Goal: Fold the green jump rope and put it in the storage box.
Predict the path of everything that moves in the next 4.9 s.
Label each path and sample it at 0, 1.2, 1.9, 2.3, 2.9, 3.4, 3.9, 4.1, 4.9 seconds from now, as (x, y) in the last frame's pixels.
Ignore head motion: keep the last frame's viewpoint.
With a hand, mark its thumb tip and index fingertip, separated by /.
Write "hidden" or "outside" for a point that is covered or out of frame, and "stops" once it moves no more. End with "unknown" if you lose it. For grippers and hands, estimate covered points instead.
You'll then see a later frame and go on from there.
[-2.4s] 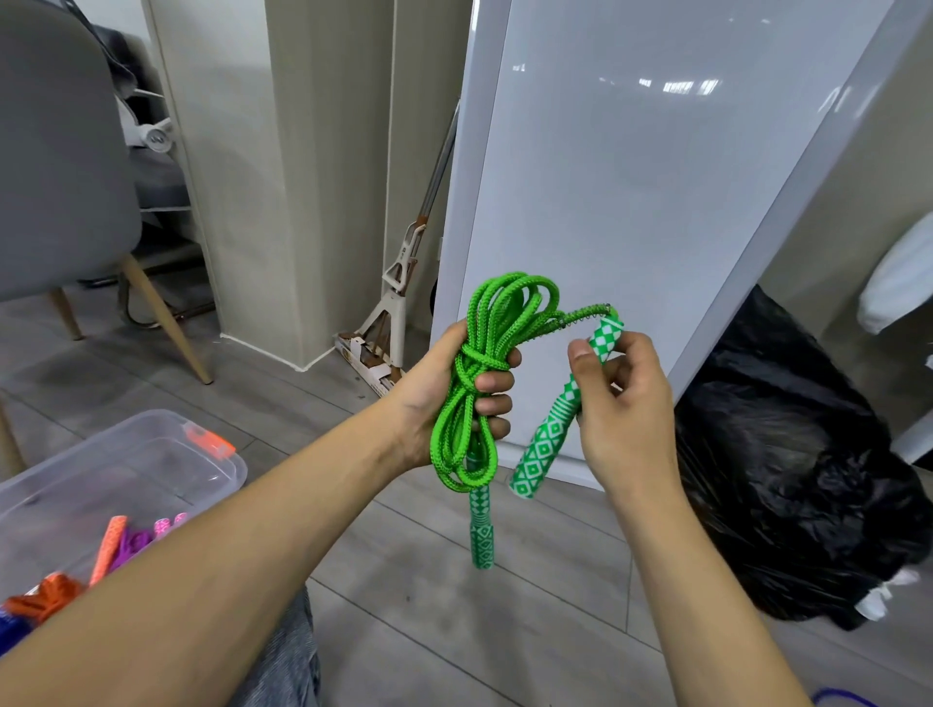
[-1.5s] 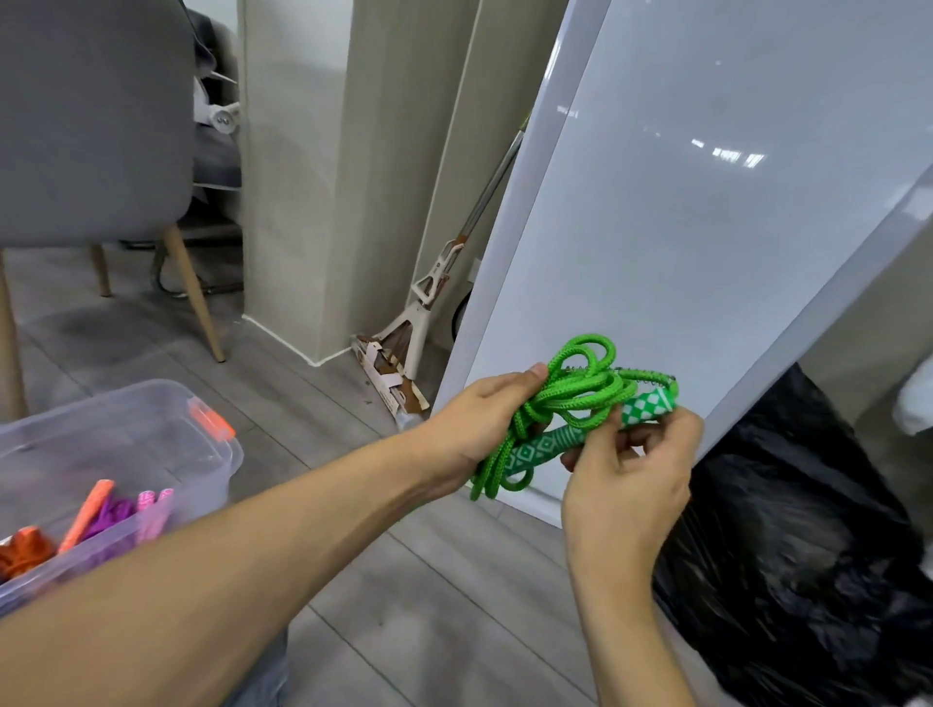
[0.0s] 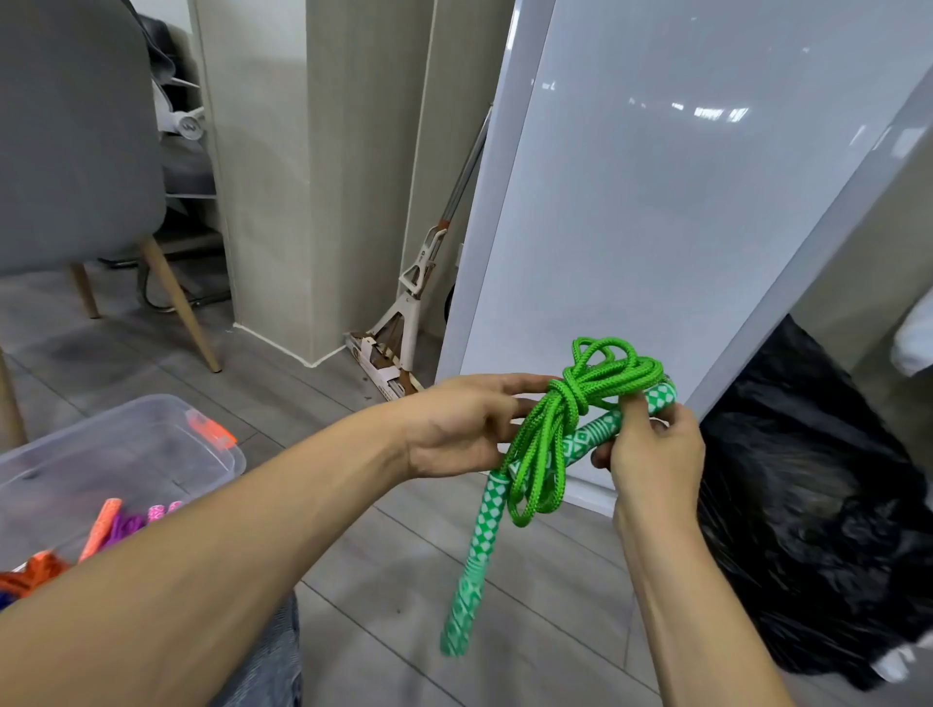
green jump rope: (566, 415) (479, 383) (451, 394) (442, 395) (376, 388) (439, 406) (273, 424) (213, 431) (133, 452)
left hand: (514, 443)/(570, 399) (510, 382)/(497, 377) (475, 365)/(464, 373) (445, 362)/(434, 367) (385, 343)/(374, 350) (441, 457)/(430, 388) (262, 472)/(255, 422) (205, 468)/(188, 430) (130, 471)/(141, 484)
right hand: (629, 384)/(628, 403) (491, 467)/(516, 466) (490, 559)/(521, 535) (437, 473)/(447, 492) (453, 516)/(465, 521) (475, 479)/(485, 440) (298, 469)/(302, 427) (253, 458)/(255, 414) (140, 464)/(140, 434)

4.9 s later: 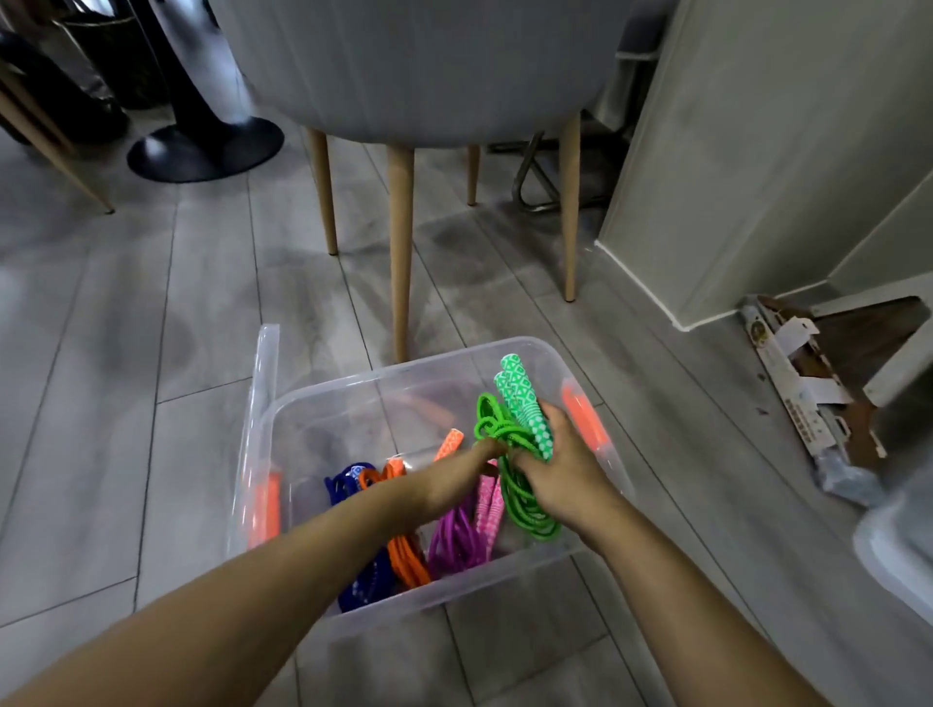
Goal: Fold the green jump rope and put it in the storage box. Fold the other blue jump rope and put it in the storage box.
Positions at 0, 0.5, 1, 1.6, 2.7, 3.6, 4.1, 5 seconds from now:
green jump rope: (518, 445) (513, 440) (481, 488) (473, 474) (498, 512) stops
purple jump rope with pink handles: (466, 532) (455, 476) (422, 489) stops
left hand: (503, 457)/(504, 467) (486, 525)/(486, 490) (466, 501)/(439, 473) (494, 524)/(511, 494) (683, 486)/(699, 434) unknown
right hand: (517, 457)/(524, 409) (523, 459)/(526, 404) (521, 468)/(524, 442) (549, 467)/(569, 421) (758, 489)/(782, 413) unknown

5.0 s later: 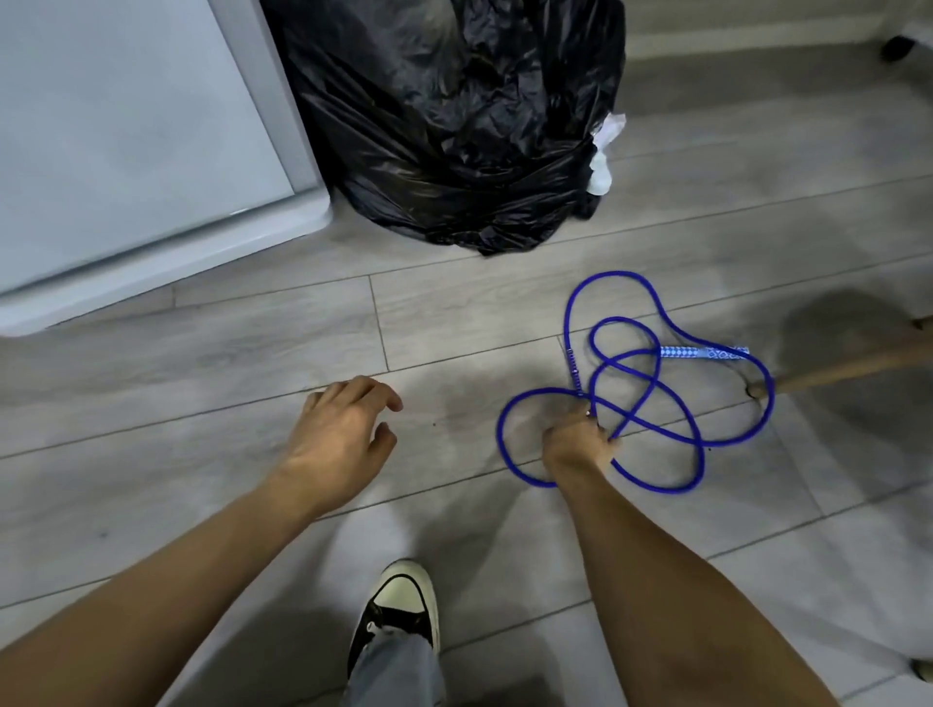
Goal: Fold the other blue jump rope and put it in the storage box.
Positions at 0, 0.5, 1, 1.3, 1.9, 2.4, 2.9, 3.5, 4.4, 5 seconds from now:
blue jump rope with patterned handles: (637, 391) (625, 388) (571, 441) hidden hidden hidden hidden hidden hidden hidden
left hand: (384, 424)/(397, 402) (376, 419)/(387, 399) (338, 366)/(341, 314) (114, 291)/(114, 246) unknown
right hand: (565, 428)/(590, 404) (541, 415)/(554, 405) (356, 319)/(375, 307) (64, 246)/(123, 284) unknown

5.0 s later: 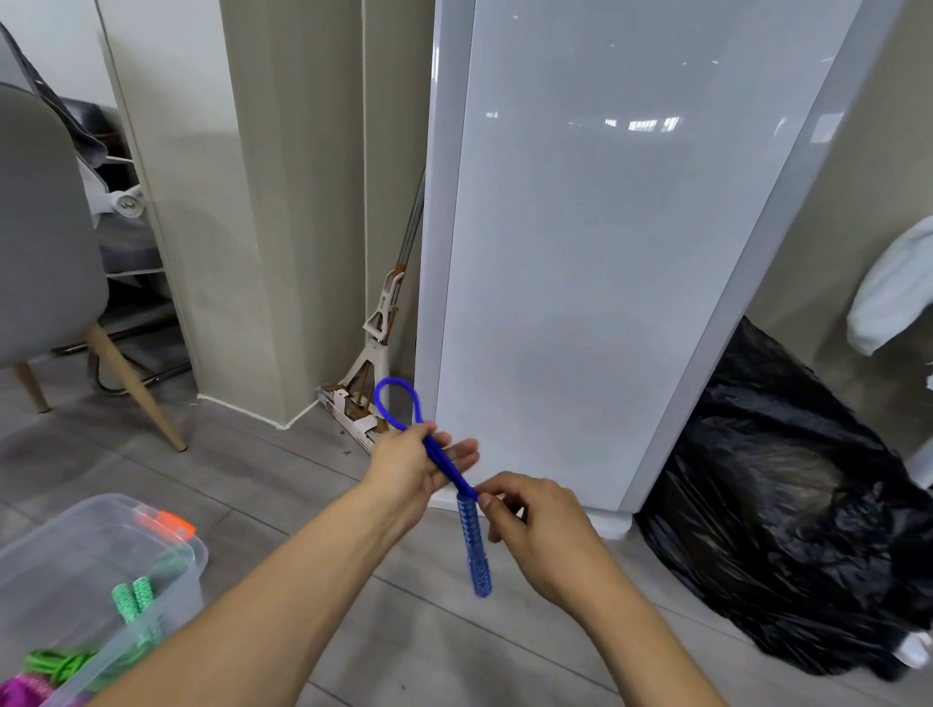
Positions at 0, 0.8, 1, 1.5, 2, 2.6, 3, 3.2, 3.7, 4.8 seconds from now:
blue jump rope with patterned handles: (442, 464) (504, 488) (502, 492) (474, 464) (456, 457) (479, 475) (402, 448) (392, 433) (504, 480) (450, 448)
left hand: (423, 429)/(433, 428) (506, 464)/(517, 465) (509, 478)/(524, 483) (475, 449)/(483, 466) (452, 439)/(464, 439) (476, 454)/(489, 458) (394, 421)/(399, 417) (407, 404)/(413, 411) (513, 464)/(525, 479) (458, 426)/(466, 426)
right hand: (486, 497)/(468, 497) (523, 461)/(522, 469) (526, 464)/(529, 470) (544, 470)/(552, 488) (568, 454)/(550, 440) (500, 483)/(479, 471) (510, 503)/(500, 510) (554, 483)/(560, 504) (544, 456)/(538, 462) (587, 444)/(553, 436)

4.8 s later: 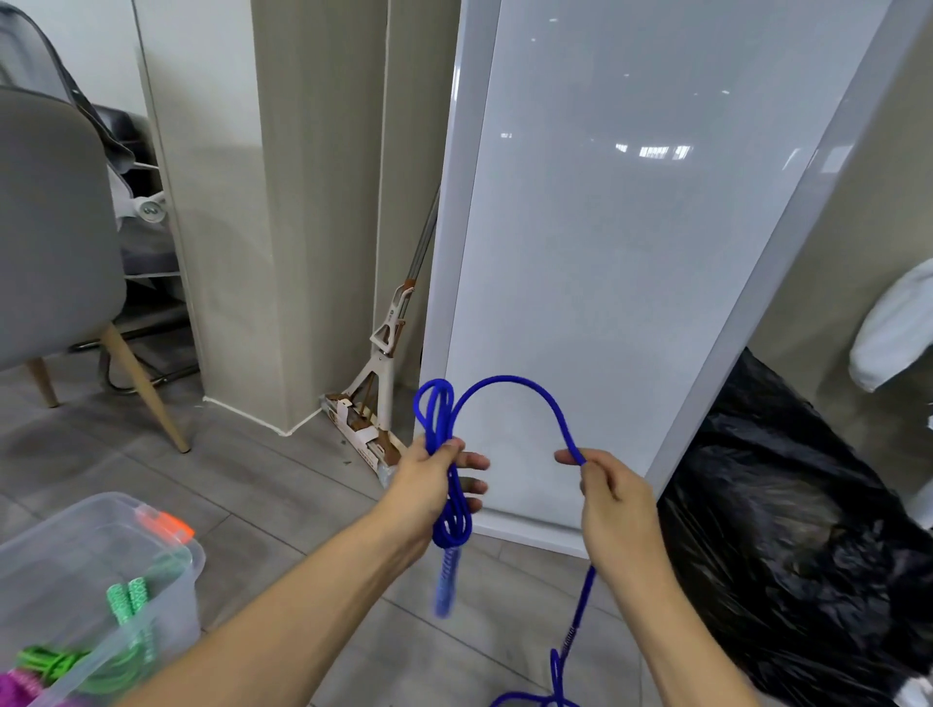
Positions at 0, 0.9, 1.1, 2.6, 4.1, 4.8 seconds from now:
blue jump rope with patterned handles: (448, 464) (404, 463) (384, 447) (470, 472) (482, 501) (386, 447)
left hand: (456, 442)/(464, 442) (407, 433)/(411, 435) (389, 420)/(393, 423) (482, 462)/(479, 464) (495, 476)/(505, 488) (389, 415)/(391, 421)
right hand: (581, 467)/(548, 457) (481, 533)/(471, 553) (538, 556)/(545, 591) (536, 495)/(516, 526) (515, 503)/(488, 491) (507, 556)/(500, 591)

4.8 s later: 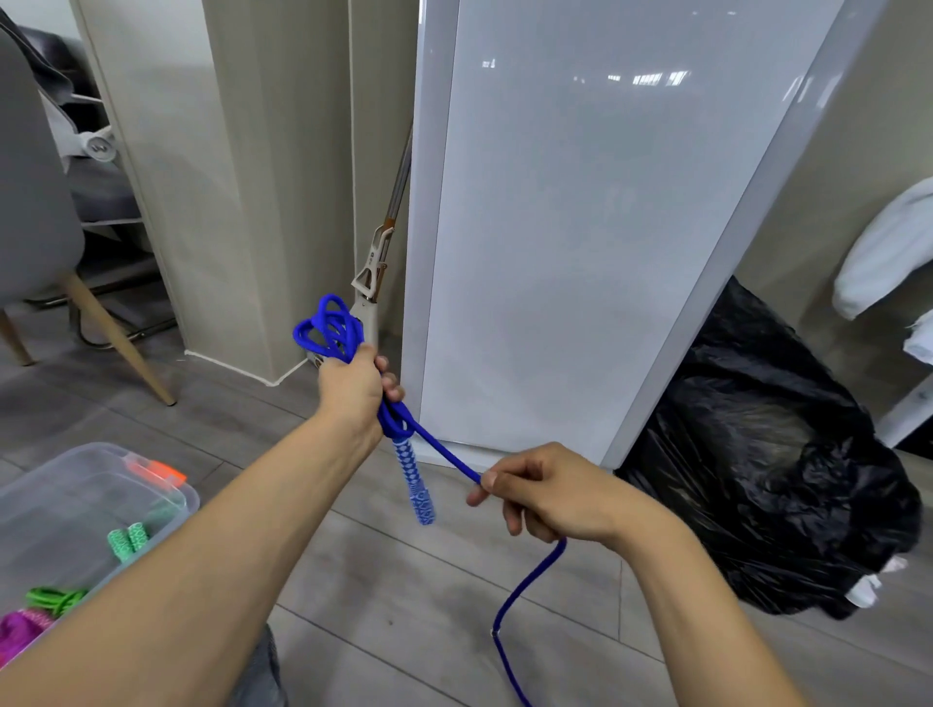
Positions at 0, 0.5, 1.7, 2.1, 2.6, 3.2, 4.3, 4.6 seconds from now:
blue jump rope with patterned handles: (367, 379) (442, 391) (399, 396) (451, 416) (471, 425) (392, 376) (485, 436) (479, 425)
left hand: (369, 349)/(372, 355) (457, 374)/(457, 367) (406, 391)/(411, 384) (463, 396)/(462, 385) (487, 405)/(491, 406) (393, 346)/(398, 351) (510, 430)/(515, 433) (494, 411)/(491, 411)
right hand: (492, 477)/(486, 509) (538, 416)/(519, 441) (559, 457)/(551, 476) (560, 405)/(535, 391) (512, 423)/(501, 416) (484, 459)/(462, 478) (520, 415)/(519, 441) (523, 414)/(520, 448)

